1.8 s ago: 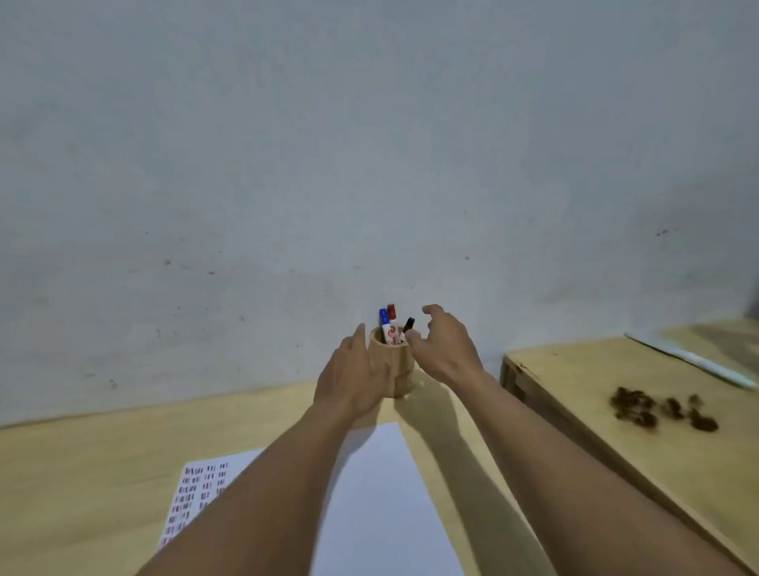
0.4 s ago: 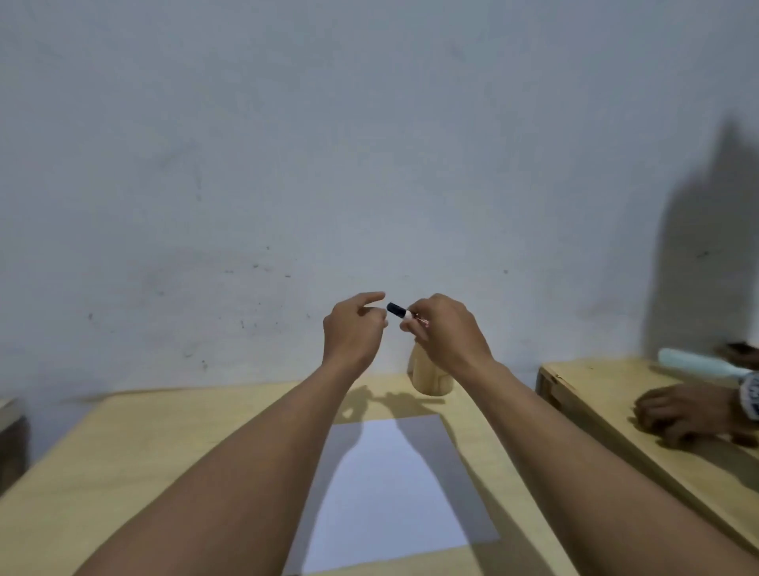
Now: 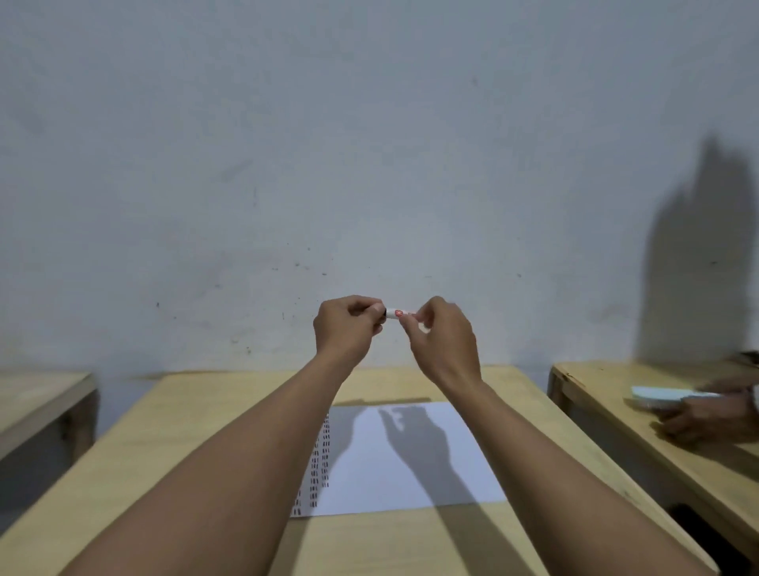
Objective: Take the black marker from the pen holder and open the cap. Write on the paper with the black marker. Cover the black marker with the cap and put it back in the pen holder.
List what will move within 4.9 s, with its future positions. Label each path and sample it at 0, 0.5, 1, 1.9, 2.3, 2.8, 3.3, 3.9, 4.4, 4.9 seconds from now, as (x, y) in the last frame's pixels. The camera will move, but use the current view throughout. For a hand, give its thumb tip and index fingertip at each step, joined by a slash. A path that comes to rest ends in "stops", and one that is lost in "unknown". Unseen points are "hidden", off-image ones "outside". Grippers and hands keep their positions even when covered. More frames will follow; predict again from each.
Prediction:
black marker: (406, 315) (399, 330) (369, 354) (364, 431) (360, 446) (358, 445) (367, 413) (379, 389) (392, 381) (394, 373)
black marker cap: (382, 315) hidden hidden (276, 431) (276, 431) (276, 431) (276, 431) (314, 392) (346, 379) (366, 366)
left hand: (378, 309)/(385, 310) (350, 330)/(355, 332) (300, 378)/(291, 383) (269, 461)/(262, 442) (279, 466)/(269, 439) (287, 467)/(269, 439) (283, 429)/(279, 401) (307, 387)/(312, 385) (337, 375)/(344, 373) (356, 357)/(363, 355)
right hand: (404, 311)/(416, 326) (362, 324)/(358, 333) (336, 355)/(335, 363) (337, 452)/(340, 466) (333, 465)/(341, 479) (334, 468)/(344, 486) (336, 420)/(337, 429) (361, 389)/(352, 392) (368, 373)/(365, 382) (391, 367)/(405, 360)

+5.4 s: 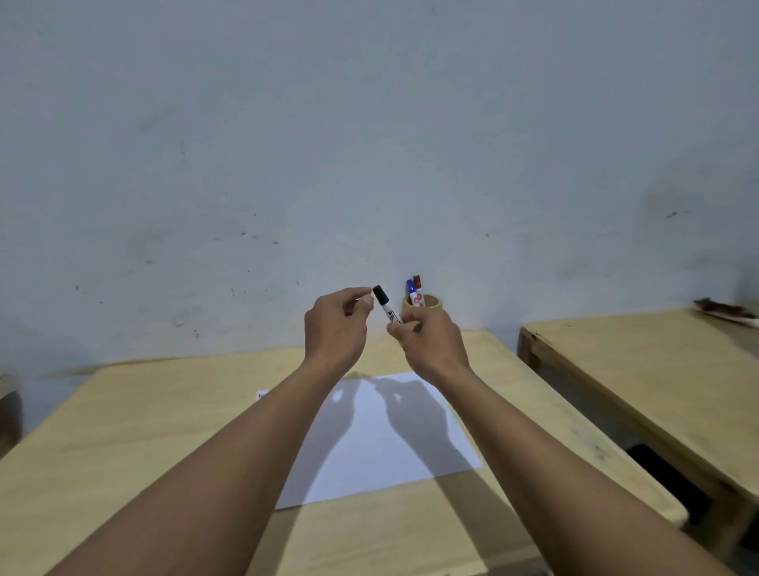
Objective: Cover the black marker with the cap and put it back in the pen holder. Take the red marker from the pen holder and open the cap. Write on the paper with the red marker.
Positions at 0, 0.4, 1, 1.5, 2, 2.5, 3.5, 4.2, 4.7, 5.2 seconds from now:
black marker: (393, 316) (436, 274) (422, 292) (429, 303) stops
black marker cap: (379, 295) (442, 245) (424, 276) (433, 293) stops
red marker: (420, 297) (420, 297) (420, 297) (425, 289) (431, 280) (420, 270) (360, 307) (317, 360) (315, 395) (320, 430)
red marker cap: (417, 281) (417, 281) (417, 281) (417, 281) (432, 252) (403, 249) (312, 305) (263, 378) (231, 426) (231, 426)
left hand: (363, 296)/(374, 292) (414, 320)/(395, 302) (426, 325)/(413, 315) (429, 332)/(411, 314) (431, 330)/(411, 311) (382, 284)/(377, 255) (299, 300)/(309, 306) (226, 407)/(233, 409) (240, 436)/(222, 396) (231, 474)/(226, 443)
right hand: (392, 321)/(393, 326) (437, 267)/(439, 263) (417, 296)/(422, 304) (423, 298)/(419, 293) (430, 266)/(434, 266) (414, 259)/(414, 260) (327, 300)/(320, 309) (292, 368)/(282, 380) (283, 412)/(290, 422) (292, 449)/(301, 462)

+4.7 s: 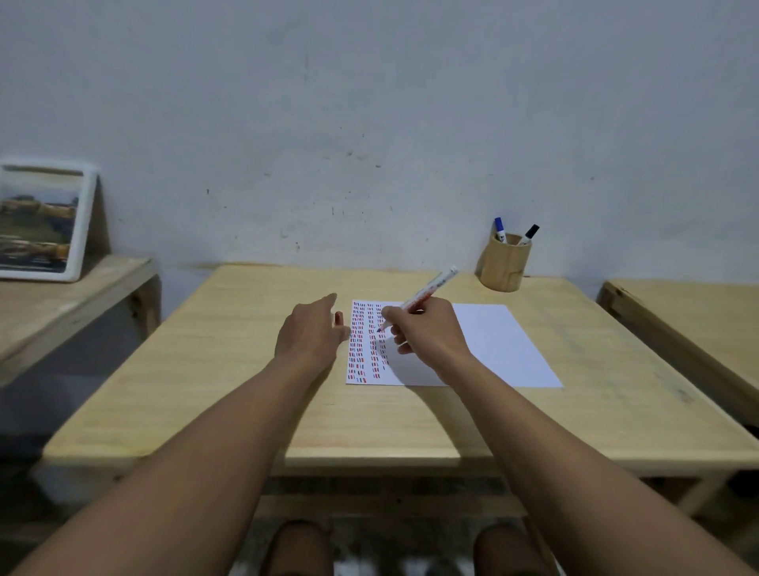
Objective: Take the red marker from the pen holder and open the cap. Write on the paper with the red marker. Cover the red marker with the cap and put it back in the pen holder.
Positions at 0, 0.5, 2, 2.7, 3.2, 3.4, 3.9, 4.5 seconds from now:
red marker: (419, 299) (420, 329) (443, 294) (478, 240) (495, 229) (495, 231) (496, 228) (548, 188)
red marker cap: (339, 318) (339, 318) (335, 307) (414, 246) (435, 238) (439, 233) (471, 218) (542, 164)
left hand: (347, 327)/(331, 294) (343, 353)/(334, 331) (330, 311)/(339, 310) (408, 239)/(412, 243) (427, 229)/(432, 235) (432, 225)/(438, 231) (467, 202)/(474, 211) (499, 233)/(487, 224)
right hand: (390, 310)/(392, 320) (395, 341)/(400, 354) (419, 295)/(417, 306) (451, 237)/(449, 244) (467, 224)/(462, 235) (467, 222)/(466, 234) (497, 225)/(485, 228) (538, 193)/(531, 204)

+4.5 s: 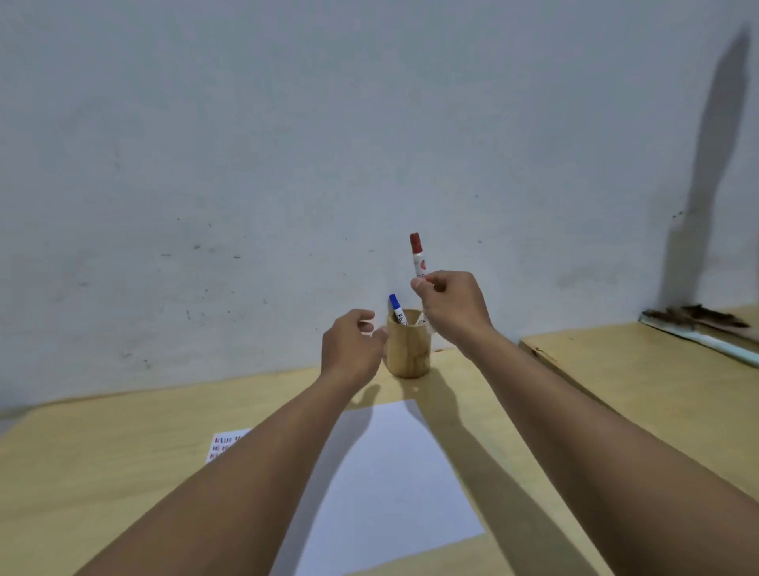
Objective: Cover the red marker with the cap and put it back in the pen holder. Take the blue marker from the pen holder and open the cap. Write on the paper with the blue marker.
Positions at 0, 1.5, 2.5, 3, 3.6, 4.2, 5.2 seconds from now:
red marker: (422, 272) (405, 324) stops
red marker cap: (415, 242) (407, 314) stops
blue marker: (401, 317) (408, 302) (353, 289) (349, 322) (291, 416) (289, 475) (284, 490)
blue marker cap: (394, 302) (403, 280) (313, 279) (279, 321) (221, 410) (167, 493) (167, 493)
left hand: (384, 324)/(372, 313) (416, 355)/(400, 338) (307, 278)/(314, 276) (267, 309)/(277, 330) (166, 459)/(179, 440) (152, 515)/(143, 482) (147, 547)/(155, 508)
right hand: (417, 276)/(413, 287) (409, 294)/(412, 296) (348, 283)/(358, 285) (307, 321)/(297, 329) (250, 444)/(241, 455) (246, 516)/(259, 520) (246, 524)/(255, 554)

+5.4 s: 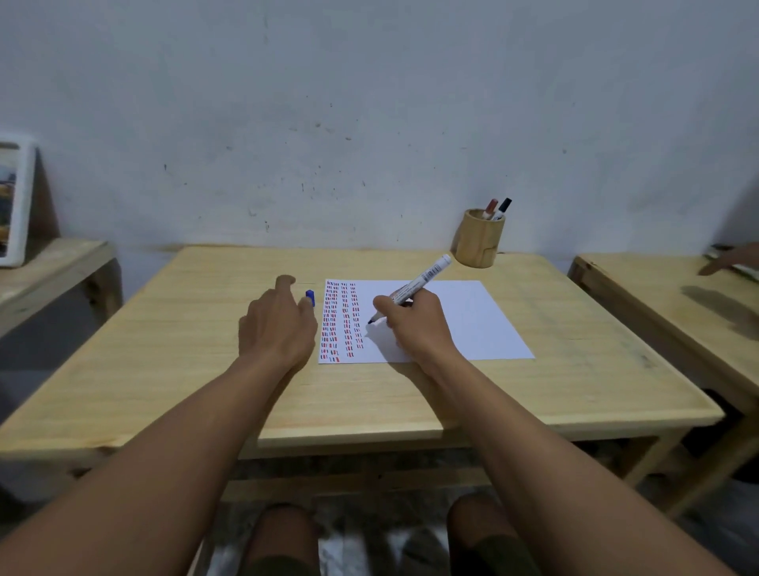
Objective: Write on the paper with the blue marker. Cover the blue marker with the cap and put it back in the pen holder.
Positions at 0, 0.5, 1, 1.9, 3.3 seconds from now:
blue marker: (410, 289) (415, 273) (438, 239) (455, 219) (492, 211)
blue marker cap: (311, 297) (317, 286) (380, 242) (433, 203) (495, 192)
left hand: (300, 296)/(291, 279) (302, 279)/(313, 279) (373, 235)/(375, 235) (426, 188)/(433, 190) (487, 240)/(473, 233)
right hand: (378, 300)/(384, 309) (390, 274)/(387, 281) (417, 234)/(410, 241) (464, 215)/(449, 218) (495, 204)/(495, 217)

